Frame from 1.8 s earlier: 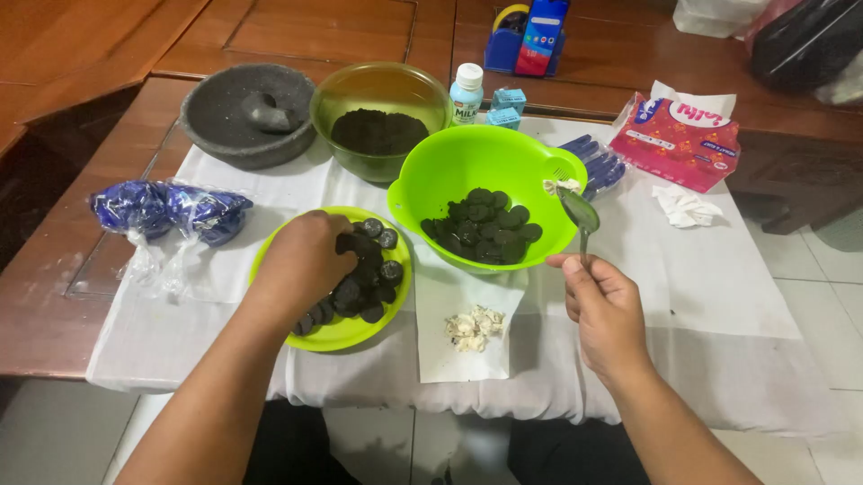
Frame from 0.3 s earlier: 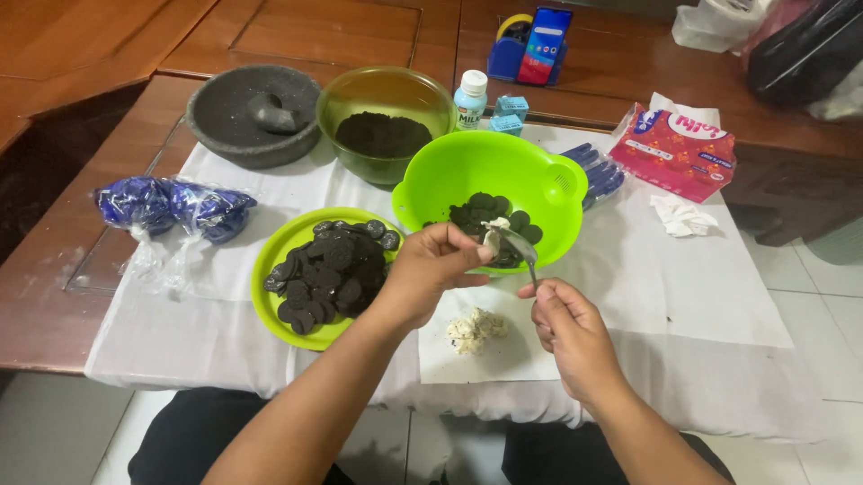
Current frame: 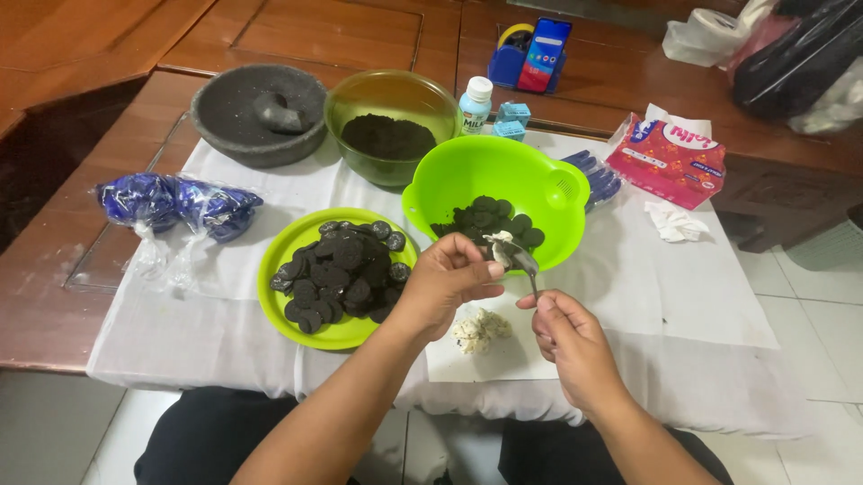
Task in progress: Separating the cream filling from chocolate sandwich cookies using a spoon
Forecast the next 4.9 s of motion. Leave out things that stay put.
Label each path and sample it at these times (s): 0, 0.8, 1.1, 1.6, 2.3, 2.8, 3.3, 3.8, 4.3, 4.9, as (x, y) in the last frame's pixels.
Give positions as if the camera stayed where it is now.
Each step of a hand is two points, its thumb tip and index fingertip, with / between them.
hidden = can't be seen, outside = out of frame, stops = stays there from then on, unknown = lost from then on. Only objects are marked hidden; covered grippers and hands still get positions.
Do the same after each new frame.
metal spoon: (529, 267) (532, 290) (533, 285) (544, 287) (540, 289) (545, 284) (550, 279) (556, 284) (553, 285) (559, 276)
chocolate cookie half with cream: (496, 259) (500, 261) (512, 268) (510, 261) (506, 262) (519, 275) (534, 296) (516, 273) (531, 294) (537, 304)
left hand: (492, 269)/(472, 265) (500, 282)/(494, 251) (512, 291)/(501, 267) (508, 284)/(499, 256) (506, 288)/(496, 257) (519, 300)/(513, 267) (529, 316)/(529, 263) (514, 295)/(509, 259) (525, 317)/(526, 268) (530, 330)/(534, 262)
right hand: (545, 305)/(524, 305) (548, 325)/(527, 323) (546, 320)/(526, 321) (555, 323)/(534, 323) (552, 323)/(530, 324) (556, 320)/(535, 319) (562, 312)/(543, 313) (567, 318)/(543, 319) (563, 318)/(541, 319) (570, 310)/(547, 311)

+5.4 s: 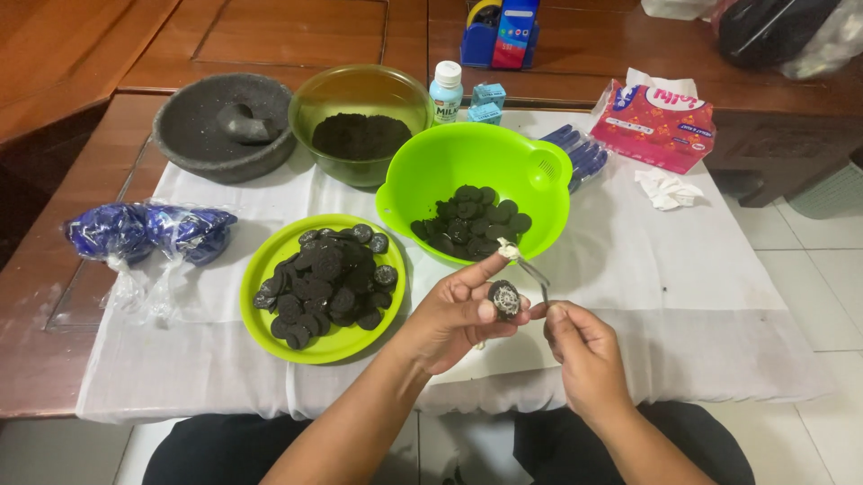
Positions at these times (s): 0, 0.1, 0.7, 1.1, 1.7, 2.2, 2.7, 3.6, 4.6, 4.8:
metal spoon: (542, 282) (543, 280) (530, 284) (545, 273) (525, 295) (539, 317) (535, 310) (552, 280) (565, 270) (564, 273)
chocolate cookie half with cream: (504, 299) (503, 302) (484, 261) (499, 279) (507, 283) (492, 299) (479, 313) (494, 272) (314, 236) (286, 231)
left hand: (492, 309)/(512, 257) (487, 311)/(515, 259) (487, 288)/(479, 246) (498, 301)/(490, 265) (508, 303)/(507, 284) (494, 299)/(491, 277) (474, 330)/(469, 318) (484, 293)/(487, 257) (314, 258)/(319, 247) (285, 246)/(275, 238)
right hand: (556, 317)/(536, 315) (556, 310)/(532, 312) (546, 319)/(522, 319) (562, 301)/(546, 320) (551, 317)/(535, 329) (572, 332)/(558, 339) (573, 329)/(564, 324) (572, 314)/(549, 312) (579, 308)/(556, 304) (577, 310)/(554, 305)

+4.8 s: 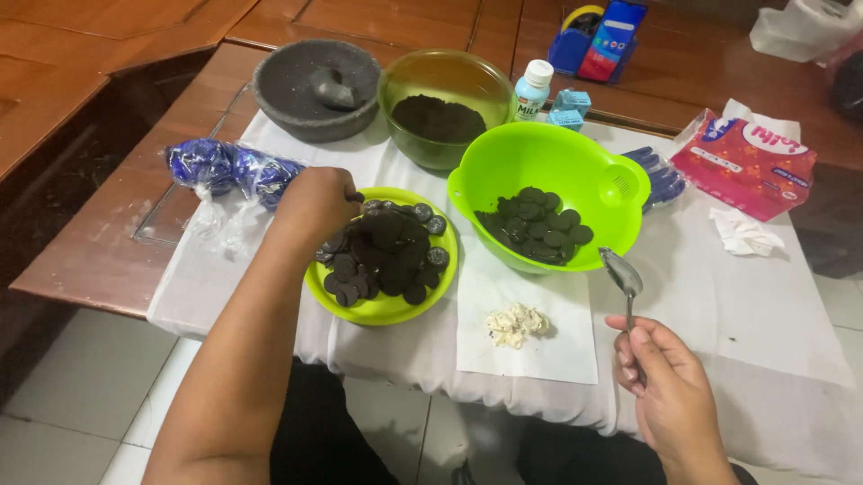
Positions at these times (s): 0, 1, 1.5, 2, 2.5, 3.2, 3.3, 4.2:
metal spoon: (630, 294) (664, 225) (686, 231) (691, 230) (655, 239) (601, 265) (599, 266) (596, 284)
chocolate sandwich cookie with cream: hidden hidden hidden hidden (579, 257) (578, 276) (576, 277) (575, 289)
left hand: (352, 211)/(345, 201) (535, 216)/(539, 181) (540, 184)/(535, 182) (524, 175)/(521, 176) (587, 255)/(586, 230) (575, 291)/(571, 265) (579, 296)/(573, 264) (574, 306)/(567, 274)
right hand: (636, 334)/(611, 324) (672, 264)/(651, 263) (688, 272)/(668, 262) (680, 272)/(667, 265) (602, 287)/(622, 255) (582, 295)/(592, 274) (583, 294)/(591, 275) (597, 290)/(595, 292)

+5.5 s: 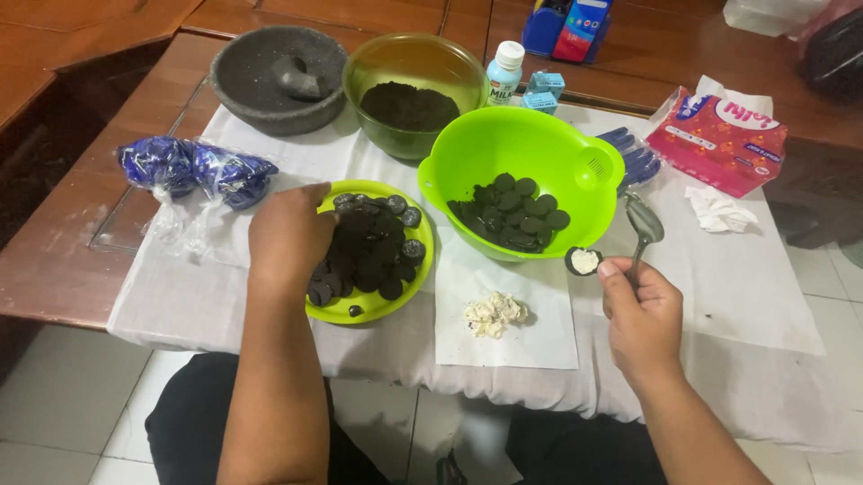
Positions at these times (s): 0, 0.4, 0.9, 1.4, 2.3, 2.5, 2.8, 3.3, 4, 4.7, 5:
metal spoon: (642, 238) (648, 238) (612, 245) (604, 245) (578, 247) (580, 246) (580, 246) (586, 244) (588, 241) stops
chocolate sandwich cookie with cream: (583, 261) (586, 264) (563, 287) (551, 256) (540, 217) (540, 214) (542, 211) (544, 210) (545, 211) (540, 202) (543, 203)
left hand: (333, 219)/(328, 191) (345, 194)/(333, 165) (551, 292)/(562, 266) (551, 280)/(546, 238) (530, 234)/(538, 191) (542, 231)/(534, 190) (559, 230)/(547, 189) (531, 225)/(542, 183) (530, 212)/(539, 189) (535, 202)/(535, 183) (540, 205)/(536, 184)
right hand: (604, 268)/(601, 262) (605, 269)/(601, 267) (581, 286)/(580, 291) (614, 271)/(579, 276) (593, 286)/(566, 290) (592, 280)/(569, 282) (591, 280)/(568, 281) (595, 278)/(572, 278) (597, 274)/(572, 278) (603, 278)/(582, 276) (610, 280)/(586, 279)

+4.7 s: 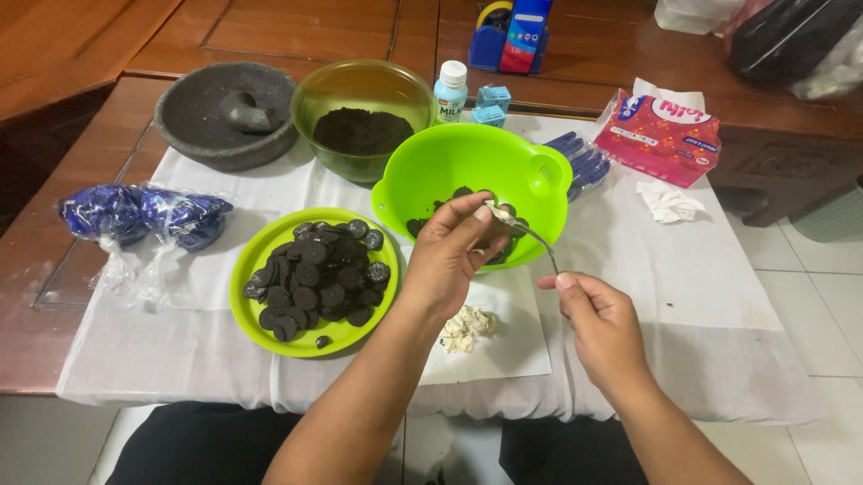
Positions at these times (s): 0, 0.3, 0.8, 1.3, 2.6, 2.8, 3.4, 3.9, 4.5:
metal spoon: (545, 245) (547, 247) (551, 245) (547, 248) (566, 243) (561, 242) (569, 244) (538, 259) (560, 236)
chocolate sandwich cookie with cream: (492, 212) (495, 212) (504, 217) (509, 225) (333, 216) (360, 226) (443, 259) (514, 287) (516, 283)
left hand: (486, 212)/(486, 193) (491, 215)/(487, 194) (501, 225)/(494, 203) (506, 236)/(497, 215) (316, 211)/(317, 208) (295, 231)/(291, 226) (398, 210)/(450, 217) (463, 225)/(518, 242) (522, 297)/(521, 273)
right hand: (560, 279)/(540, 279) (566, 281)/(544, 282) (563, 277)/(541, 277) (559, 281)/(538, 282) (576, 273)/(551, 274) (572, 277)/(547, 280) (558, 279)/(539, 276) (518, 299)/(520, 284) (535, 284)/(530, 283)

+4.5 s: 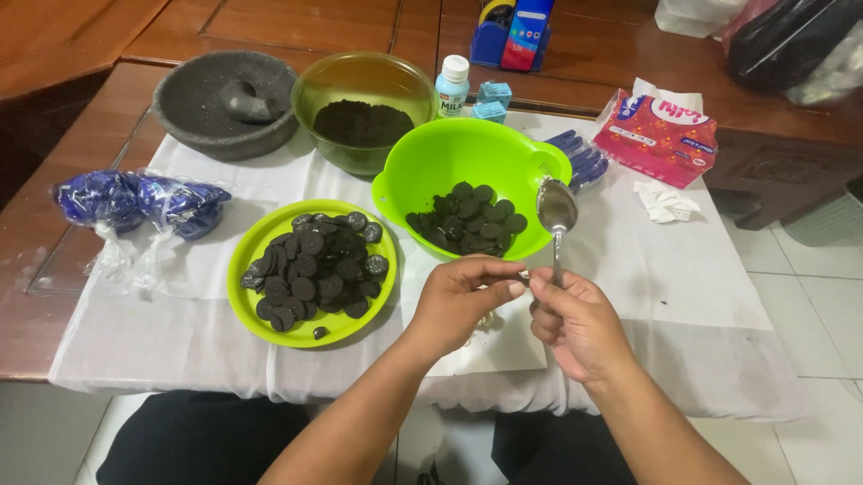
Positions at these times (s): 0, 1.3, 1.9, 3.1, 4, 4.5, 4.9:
metal spoon: (557, 232) (535, 246) (535, 245) (518, 242) (576, 223) (579, 231) (521, 240)
chocolate sandwich cookie with cream: (512, 278) (486, 233) (284, 226) hidden hidden hidden hidden
chocolate sandwich cookie: hidden hidden hidden hidden hidden (499, 187) (488, 273)
left hand: (519, 292)/(517, 268) (480, 243)/(475, 225) (282, 235)/(290, 222) (397, 213)/(496, 235) (478, 187)/(477, 185) (488, 197)/(491, 185) (478, 282)/(477, 261)
right hand: (532, 278)/(526, 278) (553, 279)/(531, 274) (556, 276)/(546, 276) (533, 275)/(515, 279) (586, 264)/(564, 259) (566, 274)/(554, 267) (499, 277)/(497, 268)

